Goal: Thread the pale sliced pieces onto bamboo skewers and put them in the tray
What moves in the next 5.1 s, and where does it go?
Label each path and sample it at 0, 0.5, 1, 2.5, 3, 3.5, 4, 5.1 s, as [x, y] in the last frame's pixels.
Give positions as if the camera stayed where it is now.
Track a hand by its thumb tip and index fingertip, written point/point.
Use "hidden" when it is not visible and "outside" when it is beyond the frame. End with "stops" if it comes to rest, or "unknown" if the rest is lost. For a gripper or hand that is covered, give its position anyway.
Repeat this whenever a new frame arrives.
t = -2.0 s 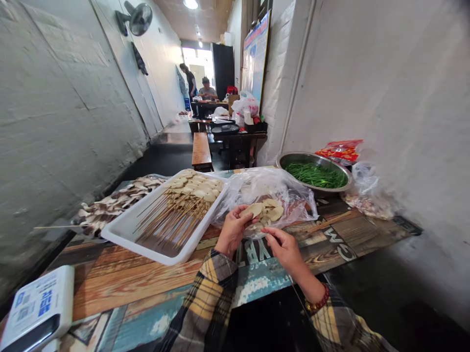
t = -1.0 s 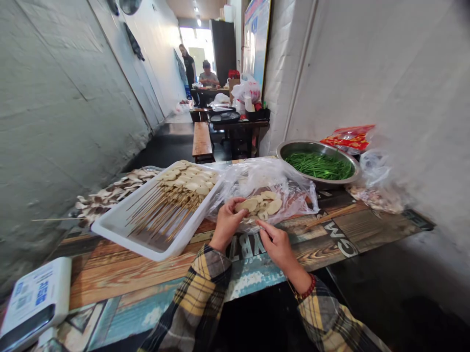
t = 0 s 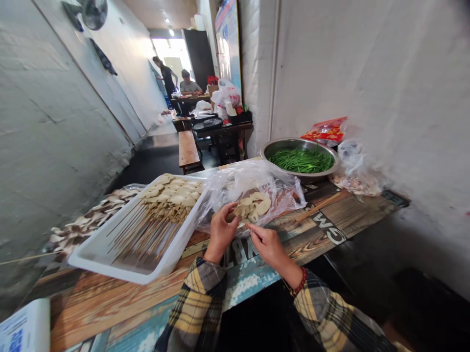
left hand: [238, 216]/[238, 205] [245, 218]/[239, 205] [241, 216]/[237, 207] [236, 216]/[234, 209] [237, 216]/[236, 209] [238, 220]/[238, 209] [243, 223]/[245, 210] [236, 213]/[239, 214]
right hand: [252, 232]/[242, 225] [253, 231]/[244, 222] [253, 231]/[245, 225] [252, 236]/[246, 228] [253, 234]/[248, 225] [251, 232]/[248, 233] [250, 231]/[250, 236] [249, 229]/[246, 234]

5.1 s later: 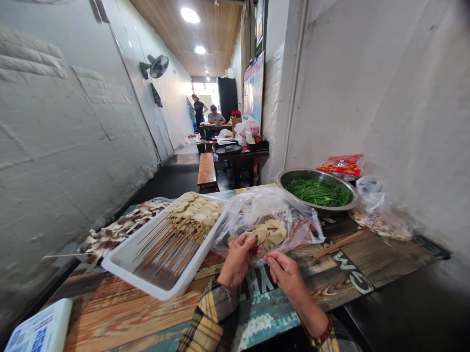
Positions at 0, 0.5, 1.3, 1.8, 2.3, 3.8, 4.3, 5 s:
bamboo skewer: [272, 268] [270, 266] [273, 260] [288, 258] [301, 261] [322, 290] [318, 292] [294, 288]
pale round slice: [256, 238] [256, 235] [266, 235] [280, 239] [298, 241] [308, 249] [303, 249] [278, 257]
pale round slice: hidden hidden hidden hidden hidden hidden [247, 227] [264, 232]
left hand: [257, 237]/[258, 238] [258, 234]/[258, 236] [267, 239]/[265, 245] [278, 240]/[274, 230] [302, 246]/[290, 231] [237, 251]/[248, 242] [249, 230]/[249, 230] [265, 238]/[262, 233]
right hand: [268, 256]/[263, 261] [267, 256]/[261, 260] [272, 255]/[266, 260] [287, 252]/[280, 257] [303, 257]/[296, 263] [314, 265]/[305, 267] [310, 264]/[302, 268] [286, 270]/[280, 275]

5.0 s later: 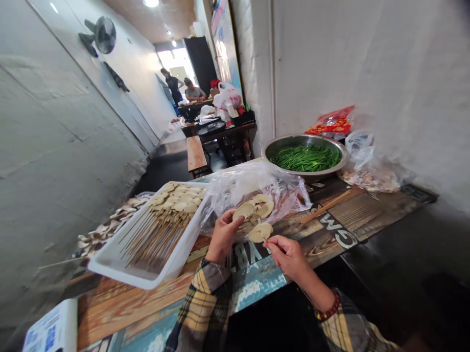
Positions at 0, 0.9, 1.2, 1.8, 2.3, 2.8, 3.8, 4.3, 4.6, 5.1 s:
pale round slice: [244, 212] [241, 212] [240, 213] [244, 211] [248, 211] [246, 215] [242, 222] [246, 220] [248, 218] [251, 219]

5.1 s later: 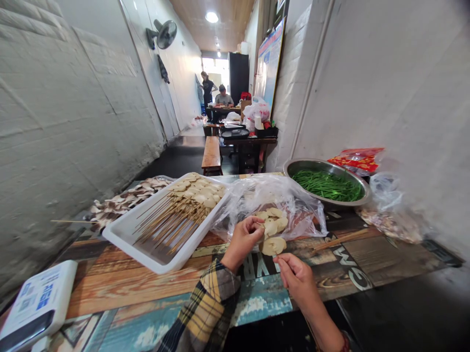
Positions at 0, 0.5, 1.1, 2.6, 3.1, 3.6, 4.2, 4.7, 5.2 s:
bamboo skewer: [283, 274] [282, 272] [282, 269] [285, 268] [289, 265] [288, 267] [287, 266] [281, 266] [277, 264]
pale round slice: [274, 246] [272, 246] [272, 245] [273, 243] [278, 241] [275, 241] [275, 237] [272, 236] [269, 236]
left hand: [267, 229]/[264, 225] [265, 227]/[265, 229] [264, 226]/[262, 228] [270, 229]/[267, 230] [269, 230]/[264, 233] [272, 232]/[269, 235] [268, 223]/[273, 225] [266, 221]/[270, 220] [265, 221]/[271, 220]
right hand: [278, 258]/[273, 265] [279, 259]/[271, 262] [278, 260]/[270, 253] [282, 255]/[275, 258] [284, 255]/[279, 259] [284, 253]/[278, 255] [282, 250]/[275, 252] [277, 249]/[271, 253] [275, 247]/[266, 252]

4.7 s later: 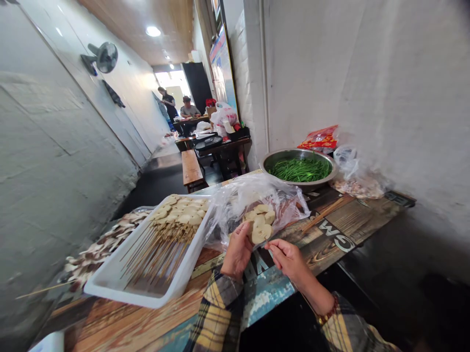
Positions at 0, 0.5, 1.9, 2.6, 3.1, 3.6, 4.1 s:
bamboo skewer: [276, 259] [272, 258] [271, 264] [295, 256] [306, 253] stops
pale round slice: [261, 235] [259, 235] [258, 236] [282, 230] [298, 222] stops
pale round slice: [257, 224] [254, 223] [253, 227] [278, 221] [296, 212] stops
left hand: [252, 223]/[256, 220] [251, 223]/[257, 220] [254, 224]/[257, 224] [237, 221]/[239, 219] [249, 229]/[252, 226] [267, 257]/[268, 262] [249, 255]/[246, 240]
right hand: [268, 245]/[265, 250] [265, 244]/[261, 251] [262, 247]/[258, 253] [286, 239]/[282, 244] [301, 231]/[296, 234] [304, 232]/[296, 235] [304, 234]/[295, 236]

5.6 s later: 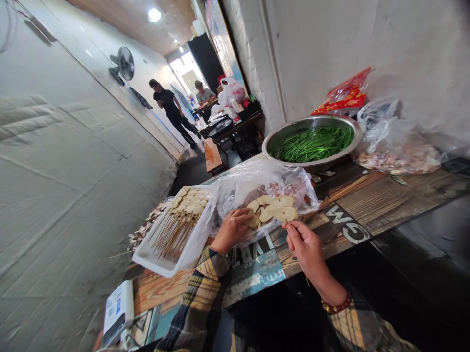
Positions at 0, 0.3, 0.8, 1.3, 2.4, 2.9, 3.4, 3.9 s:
bamboo skewer: [295, 248] [294, 247] [288, 247] [283, 245] [267, 257] [268, 254] stops
pale round slice: [286, 214] [285, 215] [276, 220] [272, 221] [256, 236] stops
pale round slice: [283, 202] [281, 203] [271, 209] [266, 212] [250, 228] [251, 227] stops
pale round slice: [252, 219] [251, 209] [245, 209] [240, 210] [234, 207] [232, 208] [234, 206] [236, 206]
left hand: [247, 225]/[256, 218] [244, 212]/[248, 213] [242, 209]/[243, 205] [238, 210]/[237, 210] [231, 209]/[228, 209] [230, 211]/[227, 210] [233, 210]/[229, 210] [236, 212]/[232, 210]
right hand: [288, 226]/[283, 228] [287, 226]/[283, 228] [279, 230]/[276, 232] [274, 232]/[274, 233] [260, 247]/[260, 253] [260, 246]/[260, 250] stops

